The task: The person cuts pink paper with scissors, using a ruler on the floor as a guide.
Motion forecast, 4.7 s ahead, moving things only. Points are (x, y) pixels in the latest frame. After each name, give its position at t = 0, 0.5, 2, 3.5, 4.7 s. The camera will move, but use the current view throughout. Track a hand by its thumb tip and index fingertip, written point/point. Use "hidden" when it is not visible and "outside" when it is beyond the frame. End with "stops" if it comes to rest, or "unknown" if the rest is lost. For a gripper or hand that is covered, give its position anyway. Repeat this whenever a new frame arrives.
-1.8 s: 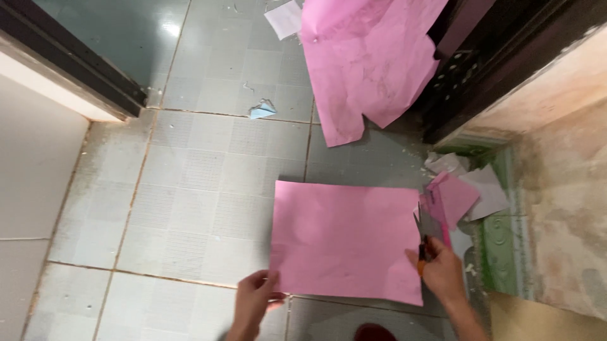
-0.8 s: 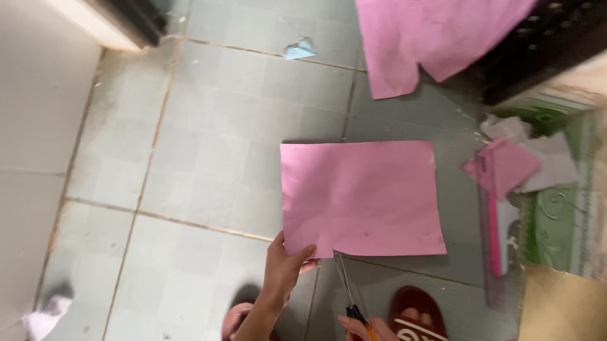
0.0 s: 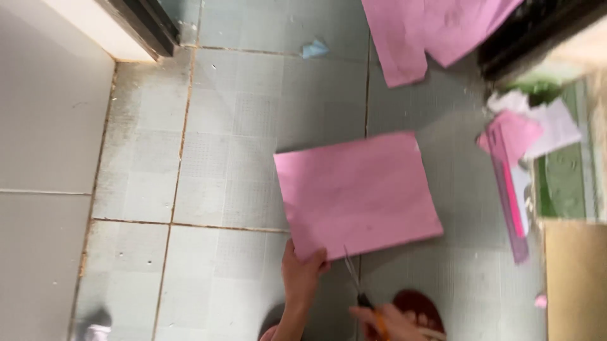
rectangular pink paper sheet: (358, 196) (367, 215) (366, 220) (364, 219) (361, 218)
left hand: (325, 249)/(315, 238) (328, 270)/(317, 257) (329, 276)/(319, 263) (328, 274)/(315, 261) (324, 272)/(313, 261)
right hand: (353, 308)/(376, 315) (344, 305)/(367, 337) stops

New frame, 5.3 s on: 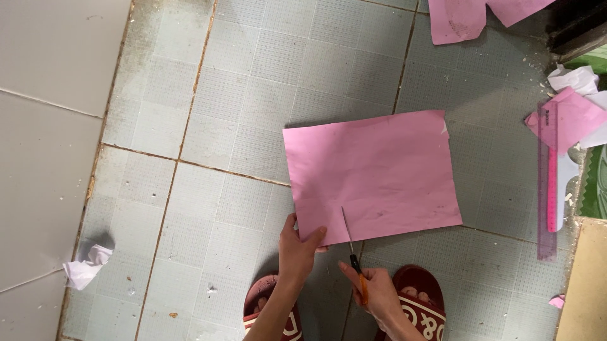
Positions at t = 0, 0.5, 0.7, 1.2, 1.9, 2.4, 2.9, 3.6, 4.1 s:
right hand: (339, 260)/(359, 291) (342, 257)/(362, 288) (341, 257)/(360, 287) (341, 255)/(363, 286) (342, 253)/(364, 283) (340, 251)/(362, 281) stops

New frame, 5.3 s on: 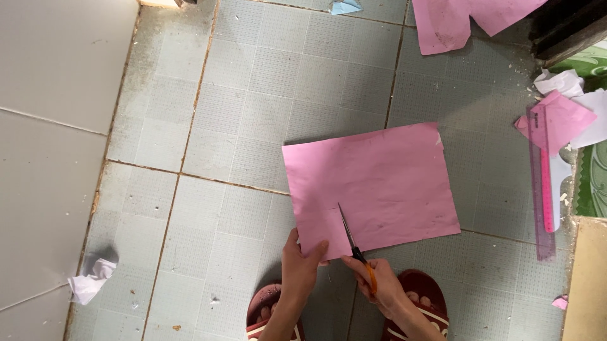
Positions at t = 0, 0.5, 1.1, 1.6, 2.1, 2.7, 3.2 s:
orange and black scissors: (356, 251) (356, 251) (355, 253) (355, 253) (354, 253) (357, 265) (453, 236)
left hand: (326, 242)/(318, 234) (325, 242)/(318, 233) (326, 242)/(318, 232) (325, 242)/(318, 233) (325, 241)/(318, 235) (313, 232)/(312, 233) (310, 227)/(312, 241)
right hand: (342, 256)/(365, 283) (345, 261)/(362, 283) (342, 261)/(361, 284) (342, 260)/(362, 283) (341, 259)/(362, 284) (343, 270)/(364, 295) (436, 240)/(448, 255)

